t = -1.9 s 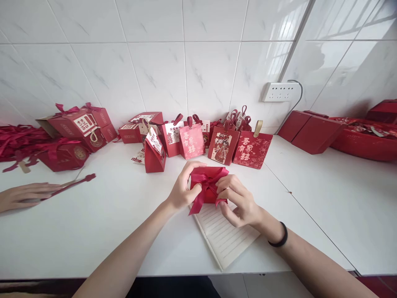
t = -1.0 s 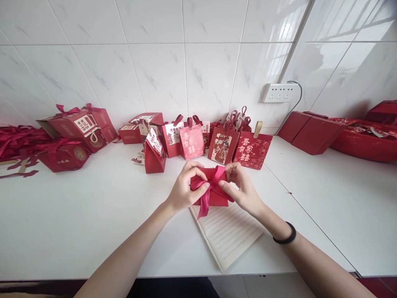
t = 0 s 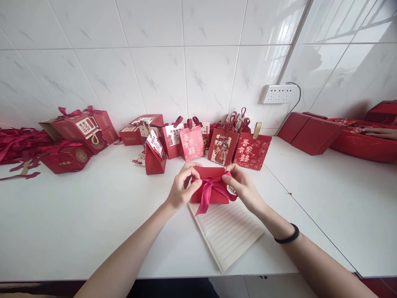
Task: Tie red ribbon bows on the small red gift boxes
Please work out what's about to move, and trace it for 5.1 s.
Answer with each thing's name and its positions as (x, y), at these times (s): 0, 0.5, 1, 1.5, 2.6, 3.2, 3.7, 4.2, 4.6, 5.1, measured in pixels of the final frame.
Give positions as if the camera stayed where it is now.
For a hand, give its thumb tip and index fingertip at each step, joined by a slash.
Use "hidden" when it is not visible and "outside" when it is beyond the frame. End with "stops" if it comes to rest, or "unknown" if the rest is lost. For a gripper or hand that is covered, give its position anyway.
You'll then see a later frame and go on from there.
left hand: (200, 180)/(197, 184) (196, 176)/(192, 182) (196, 177)/(192, 180) (202, 178)/(198, 173) (199, 173)/(193, 170) (197, 178)/(190, 186) (199, 182)/(196, 186) (196, 177)/(196, 181) (196, 172)/(197, 176) (205, 179)/(198, 167)
right hand: (222, 174)/(226, 175) (213, 186)/(213, 170) (213, 186)/(213, 171) (213, 185)/(212, 171) (215, 184)/(217, 177) (224, 172)/(226, 183) (222, 174)/(227, 183) (225, 171)/(232, 182) (223, 173)/(229, 183) (222, 176)/(228, 184)

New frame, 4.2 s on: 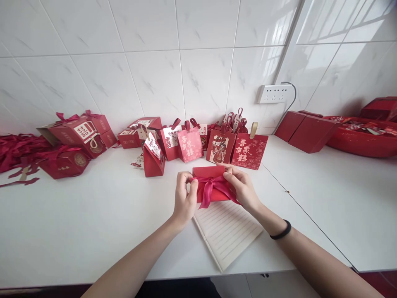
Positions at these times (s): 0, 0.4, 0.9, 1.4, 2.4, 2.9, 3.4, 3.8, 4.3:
left hand: (194, 178)/(194, 182) (194, 173)/(195, 177) (203, 180)/(196, 169) (206, 182)/(205, 179) stops
right hand: (222, 172)/(229, 182) (220, 174)/(227, 184) (219, 177)/(226, 184) (227, 173)/(230, 171) (198, 216)/(196, 220) (221, 185)/(233, 201) (223, 214)/(237, 213) (223, 194)/(236, 199) (216, 175)/(221, 173)

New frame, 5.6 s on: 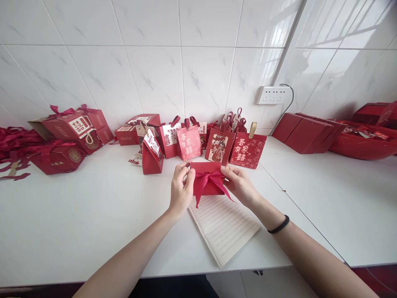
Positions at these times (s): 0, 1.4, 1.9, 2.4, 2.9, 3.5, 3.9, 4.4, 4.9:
left hand: (192, 169)/(194, 179) (206, 178)/(206, 178) (204, 178)/(206, 178) (204, 179)/(206, 177) (204, 177)/(206, 177) (197, 170)/(194, 178) stops
right hand: (221, 167)/(224, 177) (206, 199)/(199, 202) (204, 206)/(202, 206) (218, 196)/(235, 202) (224, 192)/(238, 196) (219, 171)/(228, 180) (222, 170)/(228, 179) (219, 176)/(224, 170) (207, 194)/(204, 194)

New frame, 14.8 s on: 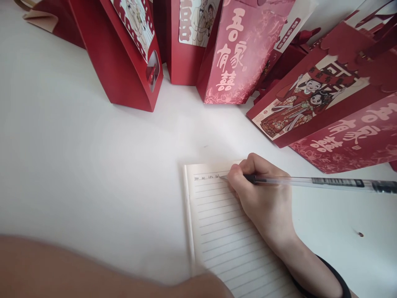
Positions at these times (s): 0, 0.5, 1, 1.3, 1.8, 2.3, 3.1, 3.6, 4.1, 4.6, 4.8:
red gift box with bow and cord handles: outside outside outside outside outside outside hidden (261, 178) (267, 171) (274, 180) (270, 174)
clear pen with black grip: (313, 181) (267, 172) (240, 154) (240, 154) (240, 154) (240, 154) (240, 154) (240, 154) hidden hidden hidden
right hand: (235, 167)/(251, 189) (257, 144)/(253, 144) (282, 148)/(266, 134) (263, 154)/(250, 155) unknown

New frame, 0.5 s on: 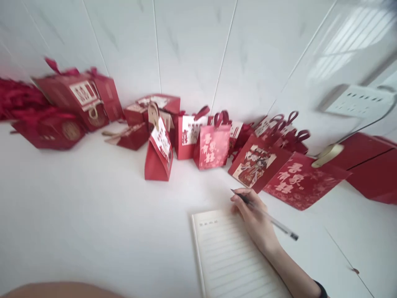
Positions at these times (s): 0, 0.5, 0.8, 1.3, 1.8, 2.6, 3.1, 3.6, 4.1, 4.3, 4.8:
red gift box with bow and cord handles: (51, 130) (51, 130) (51, 130) (43, 129) (45, 134) (147, 148) (234, 216) (236, 211) (237, 215) (235, 212) (232, 210)
clear pen with black grip: (265, 215) (239, 200) (239, 200) (239, 200) (239, 200) (239, 200) (239, 200) hidden hidden hidden hidden
right hand: (235, 195)/(235, 194) (253, 195)/(242, 186) (243, 201)/(238, 201) unknown

